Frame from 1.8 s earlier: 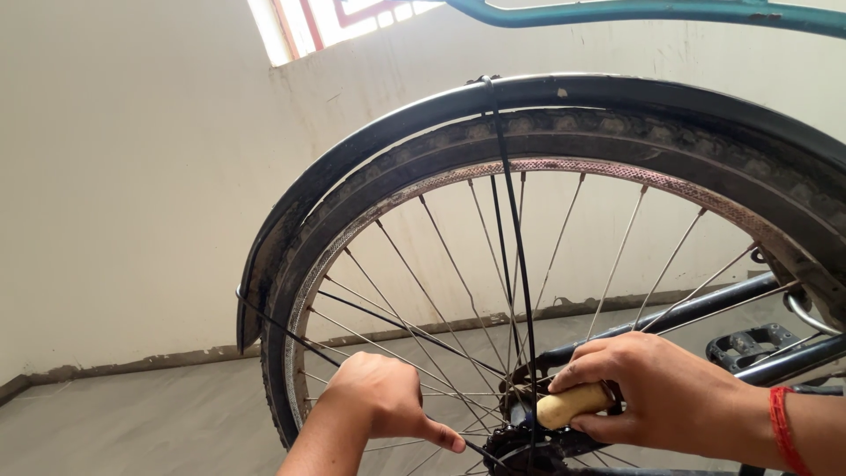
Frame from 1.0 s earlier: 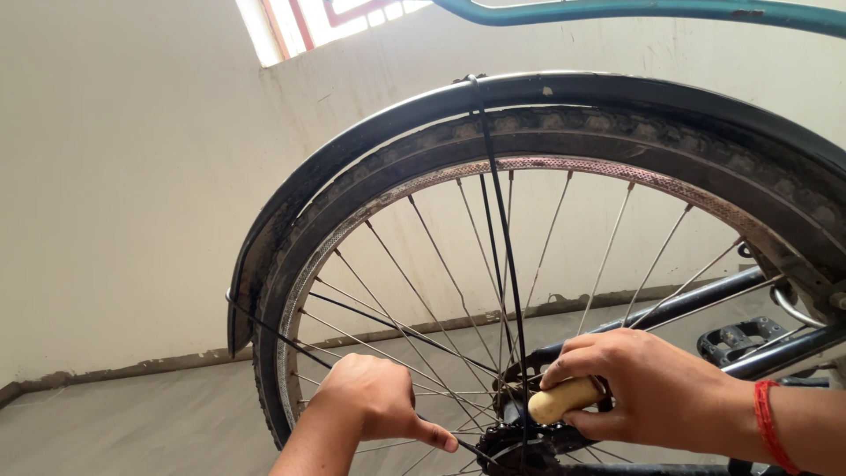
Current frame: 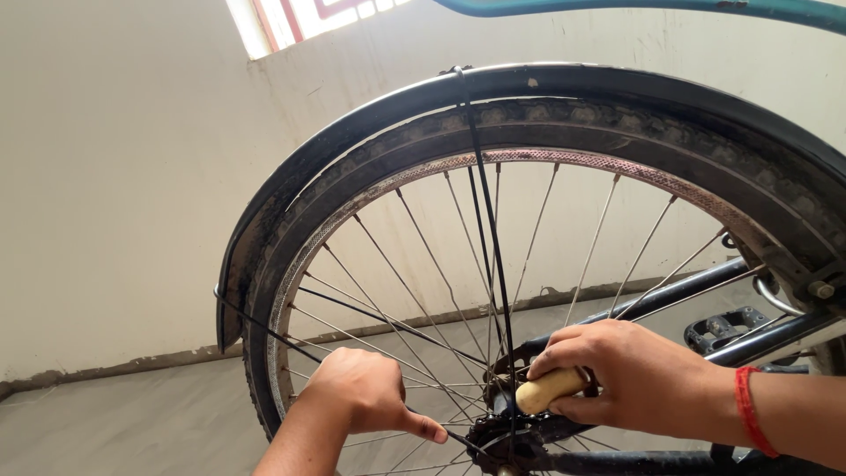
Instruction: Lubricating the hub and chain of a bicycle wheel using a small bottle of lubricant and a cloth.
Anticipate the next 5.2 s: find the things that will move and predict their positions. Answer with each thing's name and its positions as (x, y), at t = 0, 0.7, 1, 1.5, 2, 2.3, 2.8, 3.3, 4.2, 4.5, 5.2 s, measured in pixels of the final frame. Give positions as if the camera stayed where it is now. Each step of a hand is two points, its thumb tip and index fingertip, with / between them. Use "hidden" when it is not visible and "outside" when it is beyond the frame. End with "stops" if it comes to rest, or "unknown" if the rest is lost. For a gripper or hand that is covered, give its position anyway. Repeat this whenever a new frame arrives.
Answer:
small yellow lubricant bottle with blue nozzle: (550, 389) (554, 387) (548, 386) (550, 388) (569, 379) (582, 374) (549, 406) (572, 364) (512, 391) (509, 384) (520, 382)
left hand: (444, 445)/(360, 420) (443, 446)/(361, 424) (444, 446)/(361, 424) (442, 445)/(360, 424) (443, 445)/(361, 424) (444, 445)/(365, 422) (446, 446)/(367, 423) (445, 444)/(369, 421) (390, 424)/(373, 422) (424, 435)/(376, 425) (440, 446)/(371, 431)
right hand: (563, 414)/(530, 379) (569, 406)/(541, 375) (558, 408)/(532, 375) (563, 413)/(531, 380) (568, 401)/(552, 366) (583, 382)/(582, 372) (549, 426)/(535, 392) (572, 378)/(570, 358) (523, 404)/(495, 382) (521, 396)/(492, 379) (524, 390)/(504, 375)

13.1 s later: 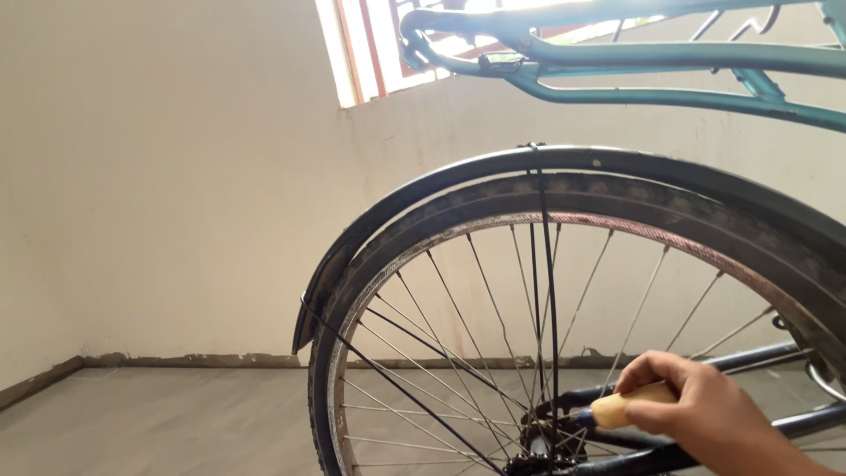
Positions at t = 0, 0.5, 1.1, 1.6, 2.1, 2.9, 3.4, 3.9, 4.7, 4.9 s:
small yellow lubricant bottle with blue nozzle: (625, 406) (548, 401) (554, 418) (548, 415) (553, 418) (552, 396) (554, 403) stops
crumpled stained cloth: hidden hidden (455, 403) (457, 406) (461, 406) (472, 394) stops
right hand: (628, 410)/(629, 389) (551, 409)/(542, 388) (554, 423)/(543, 409) (548, 415)/(539, 399) (556, 423)/(545, 404) (550, 395)/(542, 382) (549, 399)/(545, 386) (547, 404)/(540, 389) stops

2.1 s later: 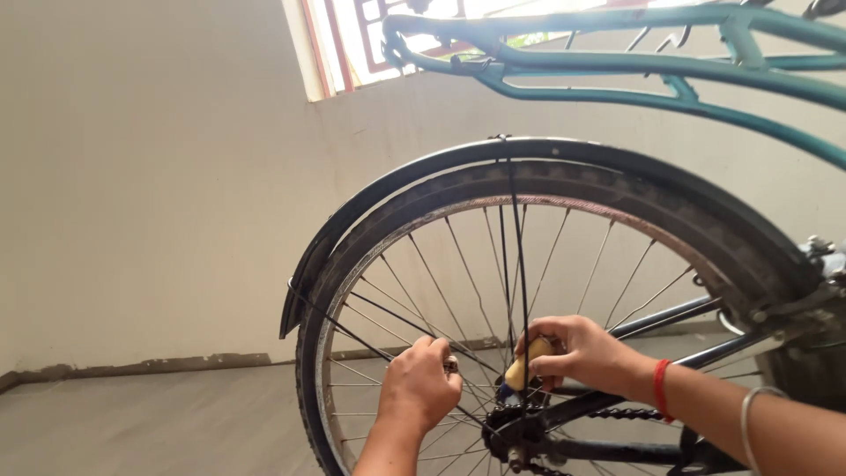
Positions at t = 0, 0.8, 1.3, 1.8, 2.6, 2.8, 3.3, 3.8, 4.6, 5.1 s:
small yellow lubricant bottle with blue nozzle: (527, 365) (526, 350) (528, 355) (527, 359) (528, 357) (527, 358) (527, 359) (525, 358) (575, 330) (577, 316)
crumpled stained cloth: (451, 365) (459, 356) (460, 354) (457, 355) (458, 357) (459, 357) (459, 357) (458, 357) (467, 441) (508, 469)
left hand: (452, 371)/(446, 361) (459, 362)/(451, 351) (460, 359)/(452, 350) (458, 358)/(451, 354) (457, 360)/(452, 355) (457, 360)/(452, 356) (458, 362)/(452, 356) (458, 361)/(453, 354) (437, 439)/(439, 434) (495, 471)/(498, 458)
right hand: (530, 368)/(520, 355) (524, 348)/(517, 340) (524, 351)/(519, 343) (522, 355)/(516, 346) (522, 355)/(518, 349) (521, 356)/(517, 350) (520, 359)/(515, 348) (518, 358)/(516, 350) (573, 323)/(572, 322) (592, 325)/(581, 304)

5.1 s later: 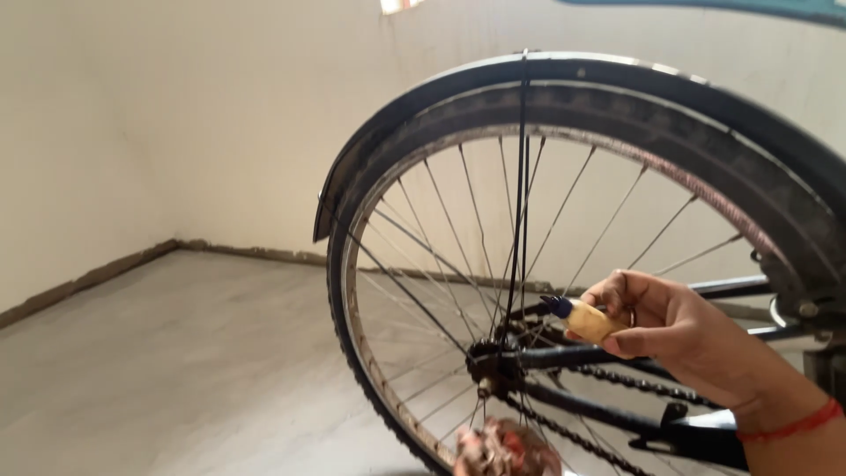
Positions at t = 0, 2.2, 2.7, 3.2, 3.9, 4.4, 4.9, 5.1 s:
small yellow lubricant bottle with blue nozzle: (592, 323) (584, 335) (576, 340) (571, 348) (524, 359) stops
crumpled stained cloth: (510, 450) hidden hidden hidden (427, 301) stops
right hand: (605, 338)/(603, 310) (596, 353)/(601, 326) (586, 355)/(591, 331) (574, 364)/(584, 346) (527, 376)/(517, 353) (520, 368)/(513, 347) (532, 365)/(519, 348) (524, 366)/(517, 346)

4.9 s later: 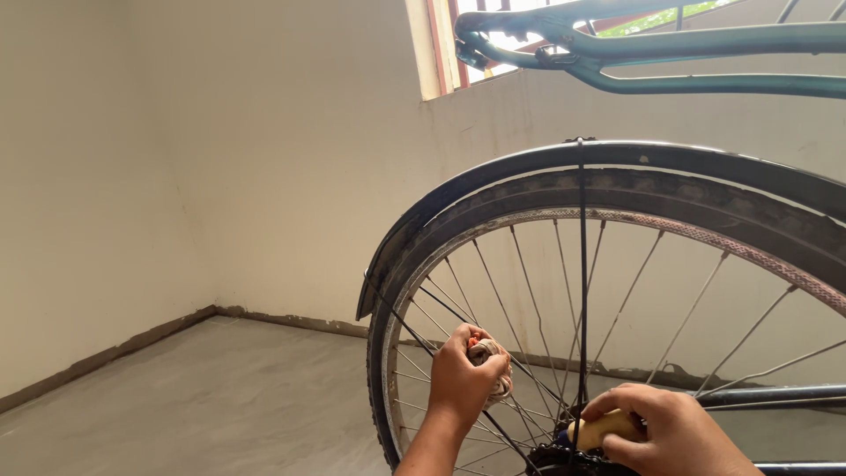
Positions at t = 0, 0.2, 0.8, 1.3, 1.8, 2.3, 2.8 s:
right hand: (609, 443)/(591, 421) (600, 443)/(588, 418) (598, 435)/(591, 415) (595, 431)/(593, 415) (595, 427)/(597, 416) (602, 432)/(600, 413) (612, 429)/(607, 414)

